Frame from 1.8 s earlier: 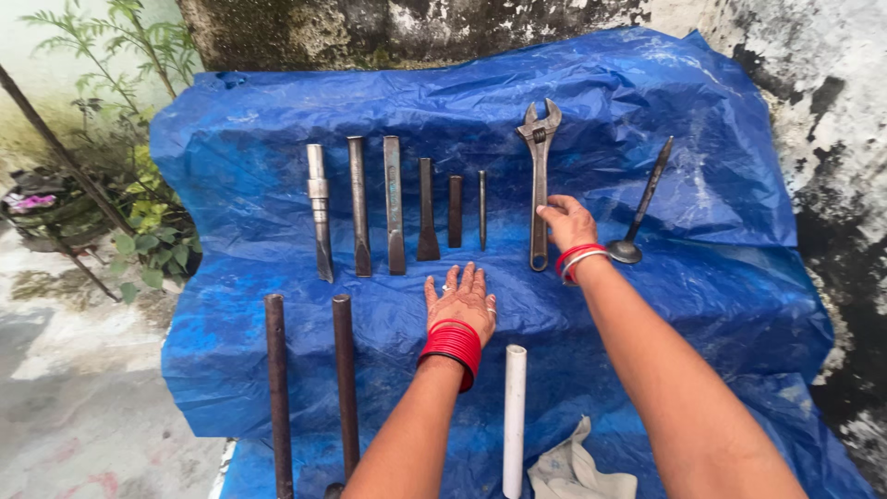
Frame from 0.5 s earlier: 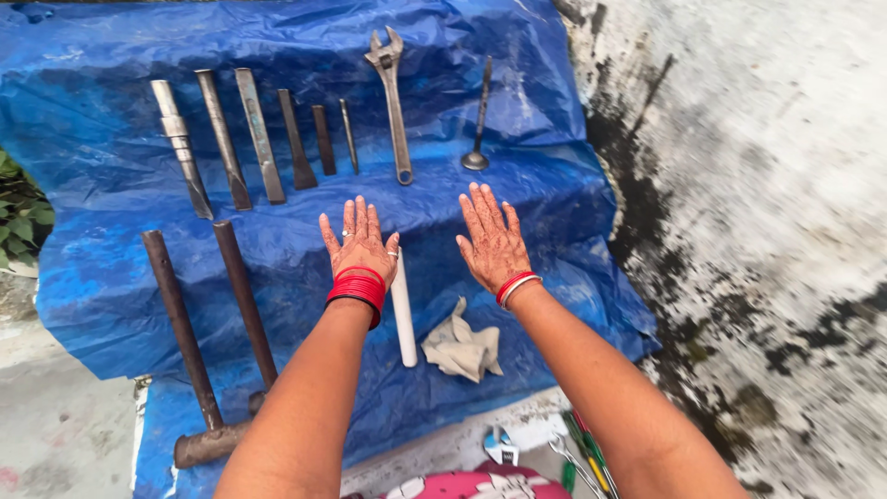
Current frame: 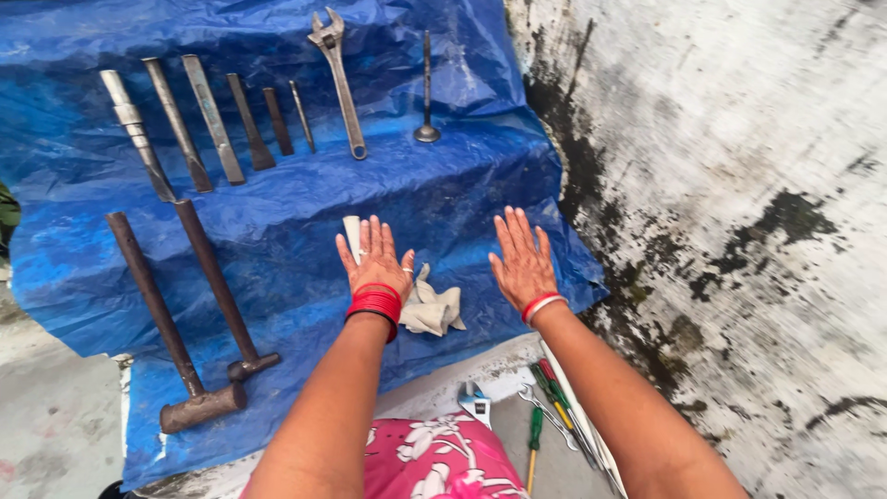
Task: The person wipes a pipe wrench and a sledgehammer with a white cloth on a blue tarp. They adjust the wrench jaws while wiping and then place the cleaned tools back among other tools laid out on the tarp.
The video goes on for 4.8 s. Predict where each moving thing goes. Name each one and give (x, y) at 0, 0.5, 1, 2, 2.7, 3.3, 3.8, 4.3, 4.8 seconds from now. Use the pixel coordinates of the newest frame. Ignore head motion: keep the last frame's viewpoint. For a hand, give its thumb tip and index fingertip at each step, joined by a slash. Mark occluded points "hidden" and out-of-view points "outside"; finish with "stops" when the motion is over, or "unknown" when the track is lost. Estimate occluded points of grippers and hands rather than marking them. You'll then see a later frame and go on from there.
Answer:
shiny silver adjustable wrench: (480, 413) (480, 413) (480, 413) hidden hidden (533, 382) (476, 345) (389, 299) (341, 279)
left hand: (410, 253)/(382, 223) (507, 326)/(480, 298) (507, 419)/(495, 389) (511, 419)/(484, 394) (516, 418)/(487, 388) (495, 349)/(480, 355) (380, 312)/(412, 306) (310, 306)/(345, 299) (264, 301)/(288, 297)
right hand: (493, 255)/(500, 217) (584, 356)/(597, 323) (557, 470)/(567, 439) (489, 443)/(504, 429) (501, 447)/(513, 438) (528, 398)/(541, 396) (471, 359)/(484, 346) (395, 309)/(386, 274) (432, 335)/(431, 302)

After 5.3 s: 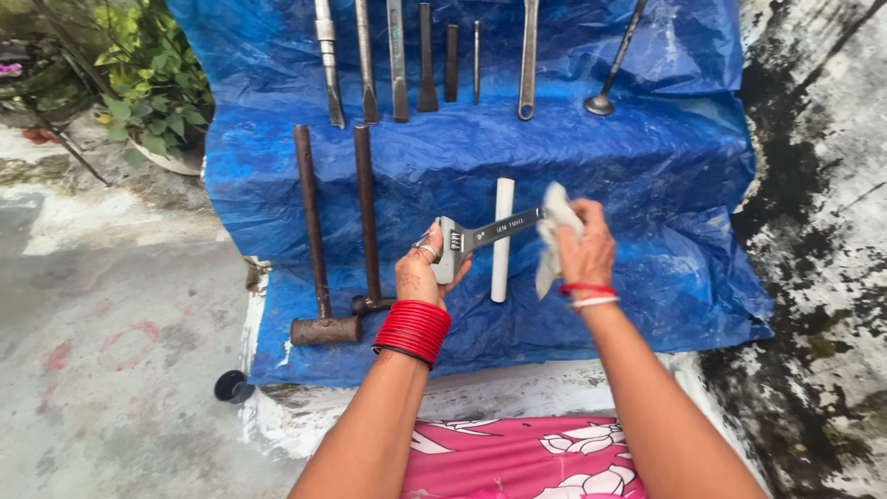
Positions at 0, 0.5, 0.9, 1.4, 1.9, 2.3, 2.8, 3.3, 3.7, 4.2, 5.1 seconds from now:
shiny silver adjustable wrench: (491, 231) (531, 251) (530, 248) (543, 267) (553, 283) (533, 260) (493, 263) (508, 321) (529, 321) (534, 329) (538, 292)
white cloth: (556, 236) (557, 226) (528, 248) (525, 261) (529, 276) (564, 285) (526, 309) (543, 218) (574, 252) (582, 266) (557, 242)
left hand: (433, 226)/(447, 229) (455, 233)/(479, 243) (456, 231)/(481, 241) (477, 236)/(501, 249) (494, 245)/(513, 259) (465, 227)/(484, 234) (465, 225)/(487, 220) (525, 260)/(527, 275) (552, 280)/(557, 282) (558, 285)/(558, 287) (542, 292)/(547, 266)
right hand: (566, 226)/(574, 209) (558, 236)/(565, 213) (531, 260)/(531, 221) (518, 282)/(528, 236) (531, 285)/(538, 255) (545, 278)/(564, 258) (504, 307)/(521, 274) (535, 239)/(545, 205) (581, 219)/(563, 212) (589, 223)/(571, 219) (556, 231)/(547, 219)

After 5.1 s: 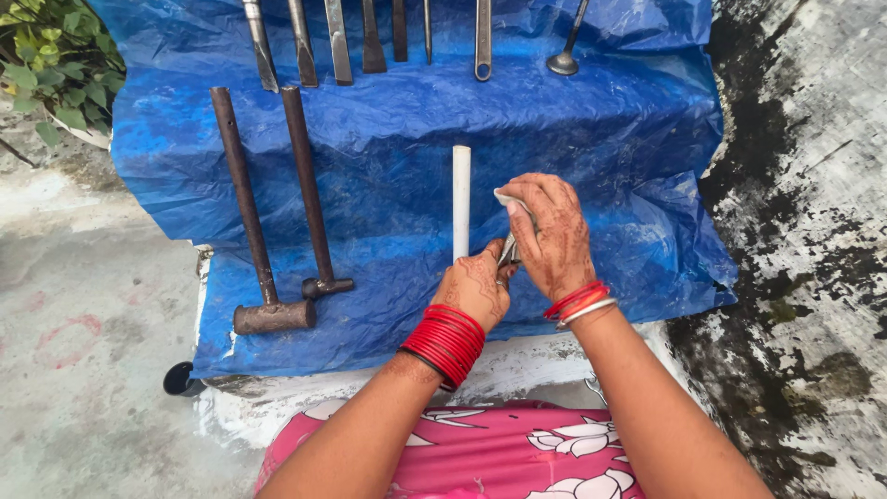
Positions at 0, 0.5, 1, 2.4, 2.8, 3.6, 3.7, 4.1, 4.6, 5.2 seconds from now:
shiny silver adjustable wrench: (499, 270) (508, 249) (481, 247) (478, 254) (482, 255) (474, 249) (486, 243) (476, 250) (486, 247) (485, 246)
white cloth: (516, 215) (541, 268) (504, 303) (529, 233) (524, 227) (521, 230) (545, 223) (520, 231) (541, 232) (538, 232)
left hand: (503, 270)/(508, 241) (513, 236)/(516, 239) (471, 206)/(474, 189) (417, 237)/(434, 244) (425, 239)/(440, 244) (402, 231)/(416, 239) stops
right hand: (513, 203)/(505, 190) (578, 193)/(552, 200) (477, 271)/(470, 239) (497, 251)/(478, 219) (493, 261)/(484, 219) (489, 263)/(482, 220) (514, 246)/(508, 209) (489, 264)/(480, 222) (504, 259)/(499, 223) (489, 253)/(496, 230)

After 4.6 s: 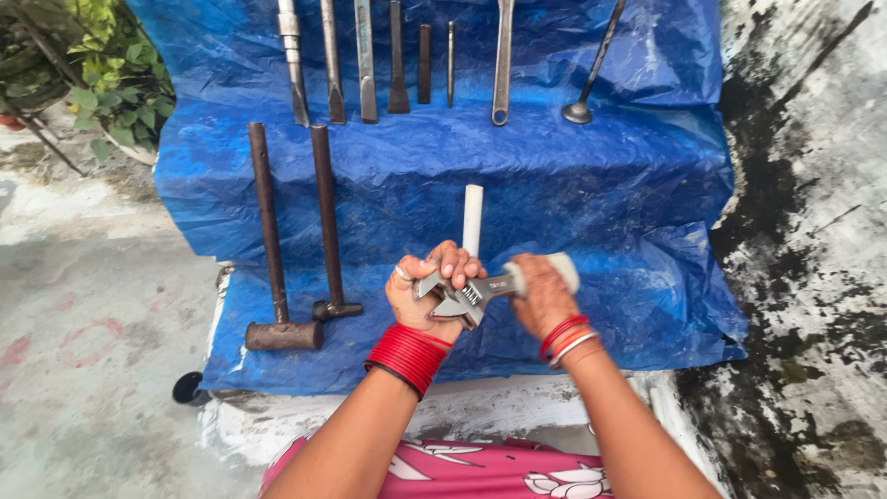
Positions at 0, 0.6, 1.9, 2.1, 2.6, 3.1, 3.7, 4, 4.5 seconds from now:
shiny silver adjustable wrench: (496, 286) (495, 285) (467, 297) (457, 303) (496, 321) (485, 307) (445, 313) (442, 309) (458, 301)
white cloth: (552, 273) (549, 273) (506, 370) (530, 335) (535, 263) (526, 288) (529, 258) (528, 259) (520, 266)
left hand: (425, 264)/(437, 273) (420, 262)/(435, 271) (450, 228)/(451, 234) (462, 247)/(461, 239) (529, 306)/(531, 293) (502, 304)/(500, 273) (470, 304)/(491, 263) (472, 302)/(494, 261) (481, 290)/(491, 252)
right hand: (515, 297)/(512, 262) (501, 290)/(509, 269) (455, 339)/(478, 323) (520, 269)/(506, 280) (585, 223)/(547, 228) (542, 242)/(529, 246) (557, 223)/(529, 218) (562, 232)/(537, 218) (577, 230)/(528, 215)

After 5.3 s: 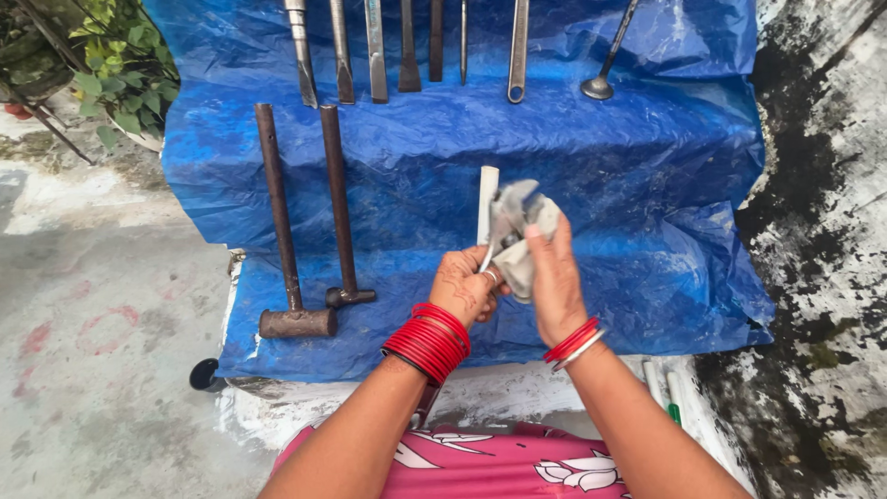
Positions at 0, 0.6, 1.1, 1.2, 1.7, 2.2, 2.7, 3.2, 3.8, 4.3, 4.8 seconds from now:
shiny silver adjustable wrench: (475, 284) (476, 296) (485, 298) (487, 300) (479, 299) (481, 296) (479, 298) (482, 298) (491, 295) stops
white cloth: (527, 249) (532, 273) (550, 243) (549, 247) (542, 254) (546, 262) (553, 268) (550, 287) (535, 299) stops
left hand: (502, 268)/(511, 268) (499, 242)/(512, 260) (505, 242)/(518, 265) (512, 248)/(525, 271) (508, 248)/(517, 267) (507, 245)/(519, 261) (501, 243)/(507, 231) (505, 246)/(509, 239) (515, 250)/(513, 245) stops
right hand: (536, 228)/(536, 204) (528, 229)/(530, 220) (577, 215)/(552, 197) (567, 218)/(545, 199) (542, 228)/(539, 202) (548, 228)/(562, 215) (555, 228)/(568, 220) (552, 228)/(546, 236) (526, 242)/(516, 232) stops

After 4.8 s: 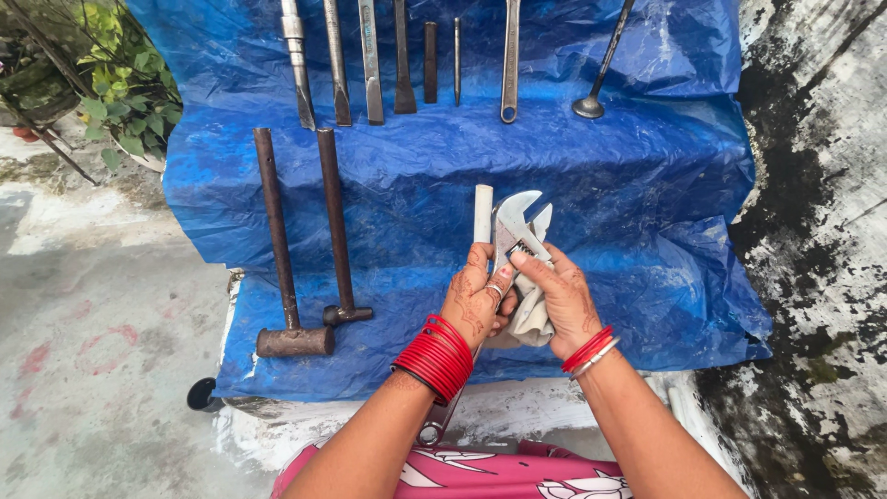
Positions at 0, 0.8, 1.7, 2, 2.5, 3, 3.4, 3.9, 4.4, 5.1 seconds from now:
white cloth: (529, 308) (532, 307) (532, 305) (530, 305) (530, 305) (559, 250) (553, 274) (553, 274) (569, 262) (555, 295)
left hand: (509, 266)/(506, 254) (505, 265)/(506, 256) (506, 266)/(504, 262) (507, 266)/(504, 260) (506, 267)/(504, 261) (502, 278)/(491, 261) (503, 278)/(493, 260) (504, 282)/(495, 266) (516, 288)/(510, 269) (507, 284)/(498, 267)
right hand: (520, 255)/(512, 246) (520, 258)/(517, 244) (523, 254)/(512, 249) (517, 260)/(516, 244) (524, 254)/(514, 249) (572, 242)/(581, 223) (558, 247)/(566, 225) (555, 266)/(547, 245) (577, 252)/(575, 224) (563, 268)/(563, 243)

